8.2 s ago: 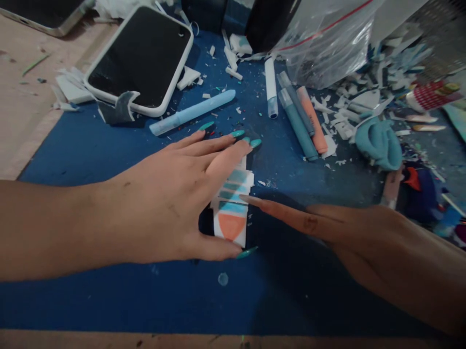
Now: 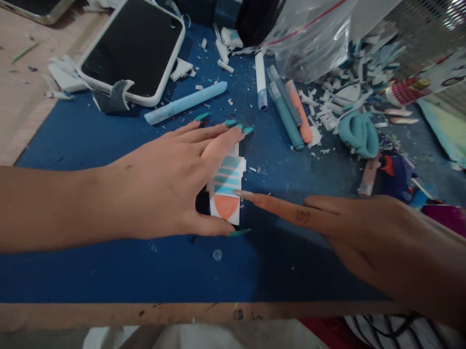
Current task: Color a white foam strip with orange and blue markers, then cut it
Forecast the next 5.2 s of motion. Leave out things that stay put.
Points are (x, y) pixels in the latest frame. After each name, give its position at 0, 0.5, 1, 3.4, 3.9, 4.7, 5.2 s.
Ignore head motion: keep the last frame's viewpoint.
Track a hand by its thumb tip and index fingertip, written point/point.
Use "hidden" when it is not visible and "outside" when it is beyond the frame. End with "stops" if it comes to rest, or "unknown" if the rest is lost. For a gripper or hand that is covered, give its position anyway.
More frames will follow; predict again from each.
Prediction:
white foam strip with orange patch: (226, 205) (225, 205) (225, 204) (229, 204) (237, 198) (278, 206) (301, 177)
left hand: (233, 228)/(249, 133) (233, 227)/(249, 133) (234, 225)/(250, 134) (233, 215)/(249, 138) (238, 249)/(254, 128) (236, 208)/(241, 133) (268, 179)/(302, 123)

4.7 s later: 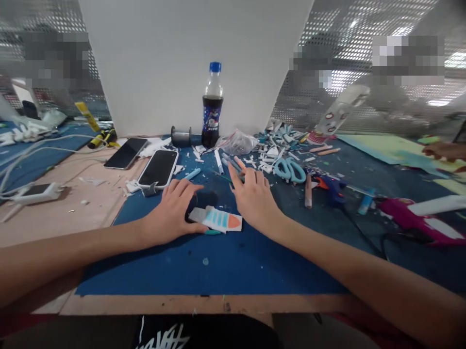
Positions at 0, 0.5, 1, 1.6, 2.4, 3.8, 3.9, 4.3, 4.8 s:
white foam strip with orange patch: (232, 222) (237, 203) (230, 192) (230, 189) (230, 189) (223, 201) (224, 203) (216, 191) (213, 185)
green-handled knife: hidden hidden (263, 188) (263, 188) (263, 188) (263, 188) (263, 188) (249, 184) (237, 180)
left hand: (209, 228)/(204, 190) (222, 208)/(224, 181) (217, 201)/(225, 180) (217, 202)/(220, 183) (218, 202)/(222, 182) (220, 207)/(227, 186) (219, 206)/(226, 188) (213, 193)/(218, 173) (214, 191)/(216, 175)
right hand: (241, 185)/(229, 164) (250, 172)/(245, 172) (234, 180)/(233, 197) (235, 178)/(234, 194) (234, 178)/(237, 195) (223, 194)/(229, 204) (224, 193)/(230, 205) (233, 183)/(233, 180) (242, 181)/(238, 179)

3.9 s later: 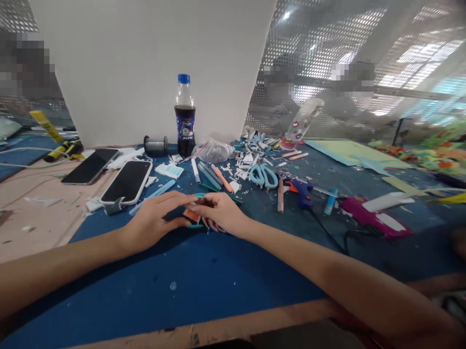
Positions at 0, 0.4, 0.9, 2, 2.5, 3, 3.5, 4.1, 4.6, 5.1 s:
white foam strip with orange patch: (192, 214) (185, 201) (181, 196) (180, 195) (182, 197) (175, 201) (176, 202) (179, 200) (178, 201) (178, 207)
green-handled knife: (232, 197) (220, 192) (210, 187) (204, 180) (210, 180) (201, 203) (200, 205) (201, 205) (201, 206) (200, 213)
left hand: (187, 217)/(195, 197) (181, 204)/(186, 182) (182, 202)/(185, 184) (180, 202)/(177, 186) (181, 204)/(187, 186) (183, 216)/(182, 191) (181, 219)/(181, 193) (180, 212)/(183, 189) (179, 211)/(182, 193) (179, 210)/(183, 200)
right hand: (190, 203)/(200, 215) (201, 191)/(204, 188) (215, 189)/(212, 186) (202, 188)/(199, 197) (213, 184)/(216, 202) (197, 207)/(208, 209) (199, 206)/(206, 212) (200, 204)/(206, 212) (201, 203)/(208, 212) (199, 209)/(205, 217)

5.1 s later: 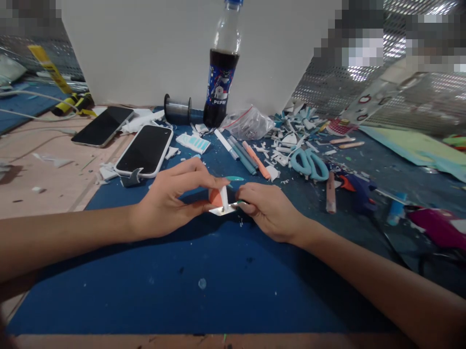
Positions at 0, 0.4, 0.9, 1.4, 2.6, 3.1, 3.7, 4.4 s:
white foam strip with orange patch: (218, 197) (218, 203) (219, 206) (220, 206) (221, 209) (219, 193) (216, 195) (219, 203)
left hand: (217, 200)/(227, 189) (217, 203)/(230, 198) (217, 203)/(233, 201) (218, 207)/(230, 201) (219, 209)/(230, 209) (222, 210)/(233, 181) (217, 202)/(230, 188) (219, 212)/(237, 198)
right hand: (240, 201)/(242, 209) (238, 205)/(235, 210) (236, 204)/(233, 212) (236, 206)/(231, 209) (239, 208)/(228, 207) (235, 202)/(240, 206) (235, 199)/(240, 207) (236, 204)/(233, 206)

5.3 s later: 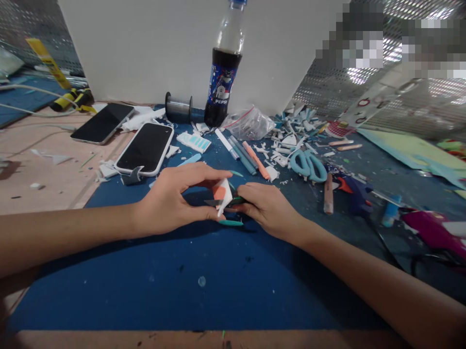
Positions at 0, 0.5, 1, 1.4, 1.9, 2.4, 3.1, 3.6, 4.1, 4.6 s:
white foam strip with orange patch: (221, 192) (220, 198) (218, 195) (217, 198) (219, 207) (219, 200) (220, 203) (221, 185) (218, 180) (222, 176)
green-handled knife: (235, 201) (236, 203) (236, 202) (235, 203) (233, 204) (236, 204) (237, 205) (261, 180) (269, 170) (273, 165)
small white foam scrap: hidden hidden hidden hidden hidden hidden hidden (269, 188) (287, 156) hidden
left hand: (221, 212)/(234, 175) (223, 214)/(233, 190) (221, 212)/(234, 184) (222, 219)/(233, 193) (221, 218)/(232, 200) (219, 215)/(232, 185) (221, 215)/(238, 190) (217, 200)/(229, 160) (216, 192)/(231, 168) (216, 175)/(237, 170)
right hand: (232, 201)/(244, 207) (236, 205)/(235, 207) (239, 204)/(240, 207) (239, 204)/(235, 206) (238, 208)/(244, 211) (241, 209)/(246, 210) (242, 209)/(247, 213) (257, 182)/(260, 196) (273, 145)/(262, 163) (266, 154)/(249, 166)

